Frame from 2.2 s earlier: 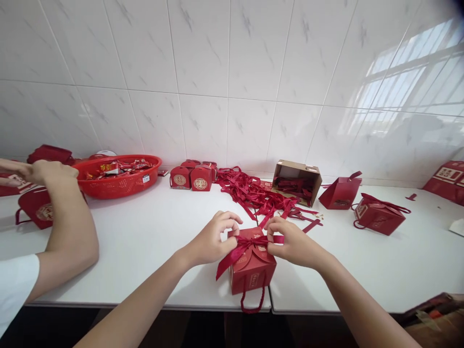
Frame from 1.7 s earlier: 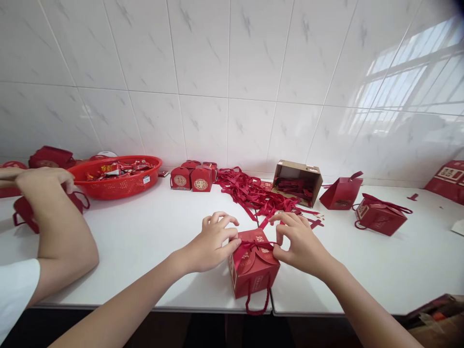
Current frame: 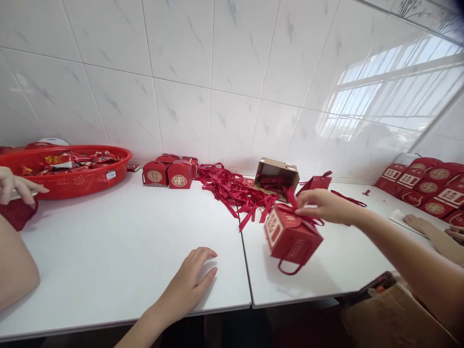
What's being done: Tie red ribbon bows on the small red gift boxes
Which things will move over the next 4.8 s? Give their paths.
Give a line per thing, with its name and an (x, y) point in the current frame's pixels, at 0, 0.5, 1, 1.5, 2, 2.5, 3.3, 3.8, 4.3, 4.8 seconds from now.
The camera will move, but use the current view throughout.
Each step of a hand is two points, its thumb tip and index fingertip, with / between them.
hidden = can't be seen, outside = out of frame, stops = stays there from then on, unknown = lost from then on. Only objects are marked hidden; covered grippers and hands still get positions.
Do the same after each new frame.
red gift box with cord handle and bow: (292, 237) (344, 223) stops
small shiny red gift box with rounded flaps: (180, 174) (180, 174) (180, 174) (182, 172) (199, 192) (215, 227) (219, 226) (219, 227) (225, 226) (230, 235)
red satin ribbon: hidden hidden hidden (240, 216) (246, 210) (251, 210) (245, 221) (241, 222) (237, 224) (240, 213)
left hand: (214, 268)/(217, 260) (213, 269)/(217, 263) (206, 274)/(210, 254) (192, 181)/(180, 170) (198, 196)/(194, 187) (208, 245)/(218, 226) (214, 260)/(220, 236) (214, 261)/(221, 237) (220, 261)/(227, 233) (225, 217)/(231, 220)

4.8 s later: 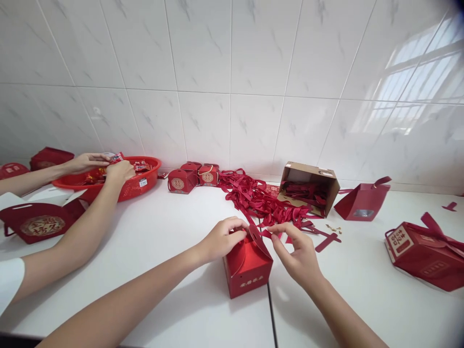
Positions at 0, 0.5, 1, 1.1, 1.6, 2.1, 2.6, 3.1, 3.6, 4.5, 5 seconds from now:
small shiny red gift box with rounded flaps: (247, 265) (247, 281) (246, 281) (246, 282) (248, 283) (241, 278) (242, 285) (247, 286) (247, 285) (249, 284) (244, 283)
red satin ribbon: (262, 232) (271, 245) (267, 245) (263, 239) (296, 237) (269, 264) (253, 274) (257, 276) (260, 274) (237, 251) (249, 259)
left hand: (244, 234)/(251, 238) (245, 246)/(253, 255) (253, 249)/(256, 255) (254, 245)/(257, 251) (245, 277)/(244, 244) (224, 268)/(217, 253) (212, 266)/(207, 259) (214, 267)/(208, 255) (222, 250)/(226, 248) (194, 265)/(199, 260) (227, 253)/(221, 251)
right hand: (277, 237)/(269, 234) (274, 253)/(270, 247) (269, 251)/(262, 234) (268, 247)/(258, 230) (301, 232)/(295, 230) (272, 222)/(265, 237) (235, 253)/(241, 273) (241, 258)/(249, 277) (242, 254)/(260, 268) (278, 265)/(272, 254) (275, 257)/(296, 264)

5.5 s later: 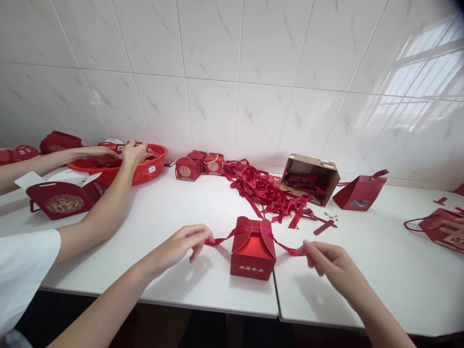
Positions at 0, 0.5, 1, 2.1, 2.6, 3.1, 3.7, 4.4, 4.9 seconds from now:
small shiny red gift box with rounded flaps: (253, 251) (253, 251) (253, 251) (253, 251) (253, 251) (253, 251) (254, 249) (257, 262) (251, 262)
red satin ribbon: (254, 231) (257, 227) (260, 225) (266, 184) (259, 195) (256, 232) (255, 230) (256, 233) (257, 234)
left hand: (214, 231)/(213, 246) (223, 227)/(227, 220) (204, 191)/(206, 188) (272, 176)/(260, 158) (250, 183)/(253, 174) (187, 225)/(193, 219) (239, 227)/(233, 229) (251, 232)/(257, 239) (247, 237)/(261, 233)
right hand: (301, 242)/(301, 255) (304, 232)/(302, 234) (340, 213)/(337, 210) (277, 177)/(267, 176) (281, 197)/(262, 195) (336, 231)/(333, 235) (274, 228)/(270, 222) (262, 232)/(267, 244) (259, 242)/(262, 244)

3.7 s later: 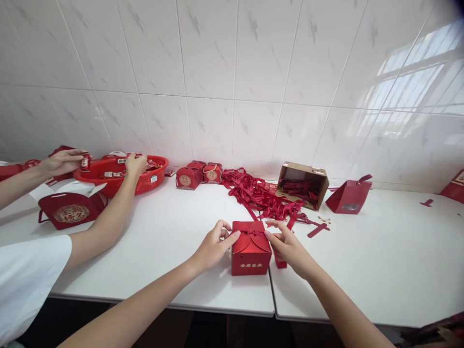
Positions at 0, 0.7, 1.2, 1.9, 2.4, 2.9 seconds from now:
small shiny red gift box with rounded flaps: (250, 249) (252, 259) (247, 260) (242, 253) (243, 255) (382, 238)
red satin ribbon: (252, 233) (252, 235) (253, 236) (242, 237) (244, 239) (383, 220)
left hand: (237, 230)/(231, 233) (246, 233)/(253, 240) (243, 239)/(256, 235) (227, 230)/(227, 239) (228, 236)/(228, 239) (224, 251)/(230, 243)
right hand: (268, 230)/(265, 226) (257, 233)/(262, 245) (255, 243)/(257, 245) (265, 243)/(269, 245) (260, 272)/(257, 223) (362, 237)/(413, 238)

